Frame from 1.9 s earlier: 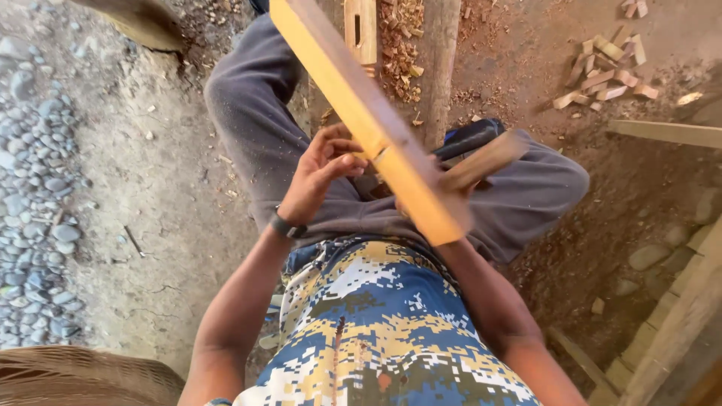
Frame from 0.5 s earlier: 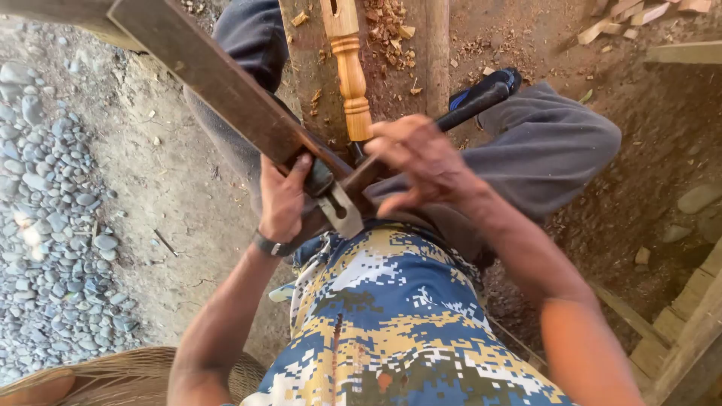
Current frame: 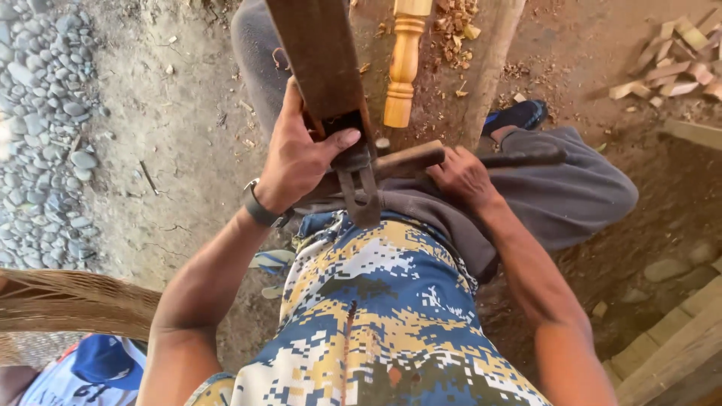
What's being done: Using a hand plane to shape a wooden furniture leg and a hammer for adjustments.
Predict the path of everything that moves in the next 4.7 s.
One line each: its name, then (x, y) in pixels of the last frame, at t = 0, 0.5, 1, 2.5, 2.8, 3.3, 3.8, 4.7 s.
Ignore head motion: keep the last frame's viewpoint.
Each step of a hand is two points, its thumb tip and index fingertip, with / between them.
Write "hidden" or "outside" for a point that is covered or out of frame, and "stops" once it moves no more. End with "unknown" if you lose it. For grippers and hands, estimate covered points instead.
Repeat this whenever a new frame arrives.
long wooden hand plane: (327, 85) (334, 54) (325, 36) (414, 6) outside outside outside outside
claw hammer with black grip: (457, 165) (449, 205) (459, 177) (454, 118) stops
left hand: (355, 138)/(327, 74) (344, 59)/(348, 51) (338, 47)/(330, 27) (389, 72)/(394, 8) outside (407, 74)/(406, 9) outside (408, 23)/outside
right hand: (429, 161)/(433, 158) (440, 198)/(450, 187) (434, 174)/(448, 164) (428, 45)/(443, 0) outside (431, 46)/outside outside (444, 6)/outside

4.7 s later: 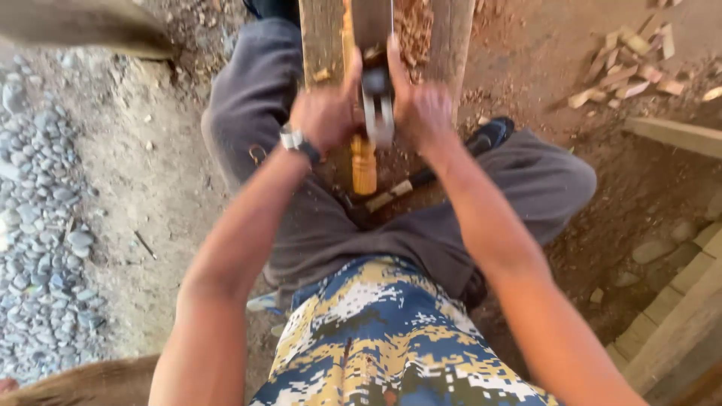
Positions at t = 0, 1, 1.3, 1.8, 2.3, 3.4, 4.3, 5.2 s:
long wooden hand plane: (375, 51) (362, 34) outside (383, 139) (495, 182) (479, 177) (410, 134) (370, 44)
turned wooden furniture leg: (363, 160) (363, 160) (363, 160) (363, 160) (357, 113) (348, 135) (361, 161) (361, 161)
left hand: (360, 101)/(351, 52) (352, 104)/(348, 47) (349, 50)/outside (347, 159)/(333, 129) (379, 151)/(344, 123) (380, 153)/(354, 135) (366, 151)/(347, 127) (349, 75)/(348, 41)
right hand: (390, 82)/(398, 42) (387, 83)/(375, 30) (368, 21)/outside (381, 224)/(410, 166) (468, 278)/(490, 234) (460, 271)/(476, 231) (399, 205)/(421, 167) (355, 86)/(396, 27)

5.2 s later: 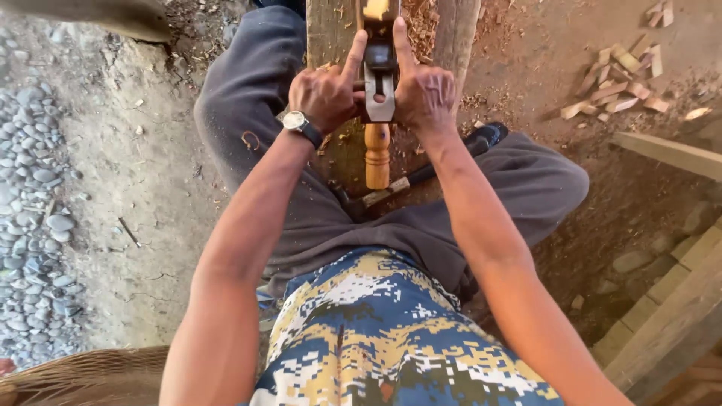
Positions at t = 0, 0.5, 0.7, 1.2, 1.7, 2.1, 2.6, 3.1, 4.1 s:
long wooden hand plane: (379, 34) outside (375, 4) (378, 70) outside (384, 62) (375, 31) outside outside
left hand: (356, 64)/(357, 29) (350, 24)/outside (376, 53)/outside (361, 143)/(361, 90) (371, 67)/(359, 0) (376, 128)/(365, 73) (364, 102)/(353, 38) outside (373, 42)/outside
right hand: (362, 75)/(407, 18) (383, 12)/outside (359, 50)/outside (397, 123)/(393, 78) (371, 55)/outside (399, 106)/(412, 64) (380, 77)/(400, 27) outside (382, 19)/outside

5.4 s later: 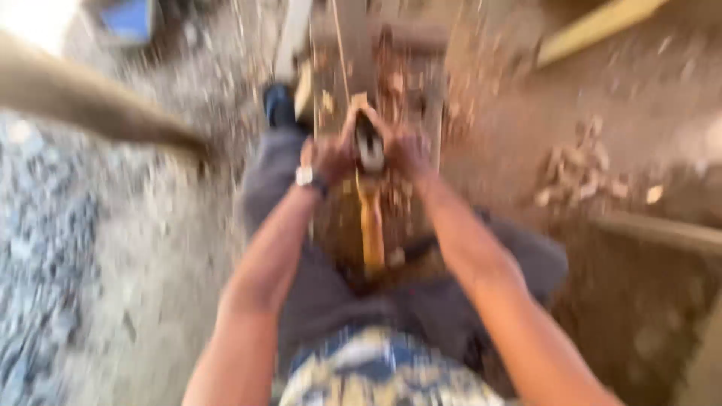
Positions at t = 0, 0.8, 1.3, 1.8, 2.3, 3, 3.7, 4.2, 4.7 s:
long wooden hand plane: (360, 90) (405, 236) (320, 244) (317, 308) (336, 292) (274, 238) (266, 227) (323, 262) (335, 255)
claw hammer with black grip: (408, 250) (408, 250) (408, 250) (427, 341) (449, 352) (417, 396) (410, 335) (424, 360) (408, 352)
left hand: (351, 163)/(350, 126) (363, 272)/(364, 251) (351, 291)/(327, 262) (272, 231)/(258, 227) (292, 224)/(277, 218) (275, 229)/(257, 205) (284, 239)/(277, 223) (343, 285)/(324, 245) (351, 276)/(335, 246)
right hand: (381, 152)/(367, 120) (390, 314)/(416, 269) (392, 332)/(399, 262) (405, 299)/(407, 289) (419, 302)/(416, 289) (416, 340)/(411, 327) (407, 316)/(409, 310) (423, 335)/(431, 331) (412, 340)/(421, 324)

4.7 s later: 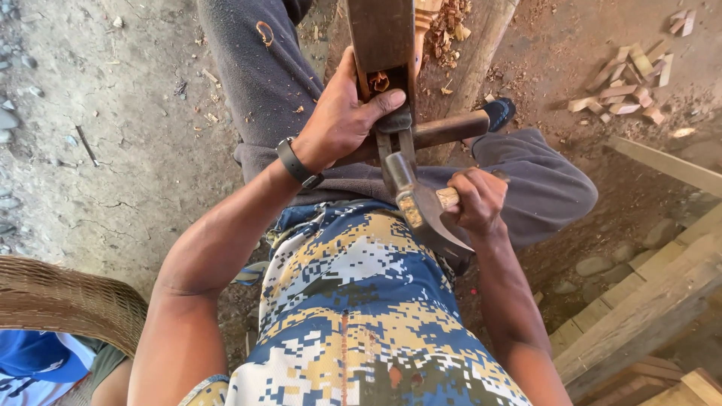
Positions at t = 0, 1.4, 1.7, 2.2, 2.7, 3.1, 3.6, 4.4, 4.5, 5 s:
long wooden hand plane: (384, 65) (320, 15) outside outside outside outside outside outside outside (531, 7)
claw hammer with black grip: (442, 203) (426, 142) stops
left hand: (397, 100)/(386, 53) (357, 52)/(327, 29) outside (406, 61)/outside outside (412, 33)/outside outside (408, 24)/outside outside (399, 65)/(370, 39)
right hand: (442, 195)/(452, 181) (437, 45)/(441, 5) (417, 45)/outside (429, 34)/outside unknown

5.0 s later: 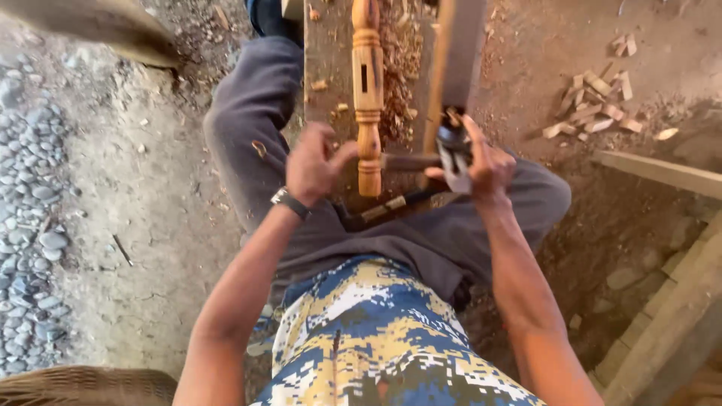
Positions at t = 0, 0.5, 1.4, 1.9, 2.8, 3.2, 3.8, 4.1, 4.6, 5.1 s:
long wooden hand plane: (453, 96) (519, 163) (516, 160) (516, 164) (374, 115) (375, 106) (376, 82) (377, 76) (374, 93) (376, 42)
turned wooden furniture leg: (368, 88) (356, 127) (351, 118) (377, 115) (372, 182) stops
left hand: (359, 156)/(333, 140) (382, 182)/(357, 164) (355, 159)/(333, 141) (386, 155)/(360, 134) (360, 166)/(356, 116) (369, 158)/(357, 106) (362, 115)/(356, 66) (364, 99)/(356, 54) (352, 129)/(355, 92) (357, 63)/(347, 37)
right hand: (428, 166)/(463, 120) (471, 252)/(511, 212) (475, 241)/(512, 206) (477, 242)/(511, 207) (374, 145)/(397, 108) (376, 136)/(397, 97) (356, 120)/(398, 58) (365, 92)/(396, 48) (359, 134)/(395, 81) (373, 51)/(397, 40)

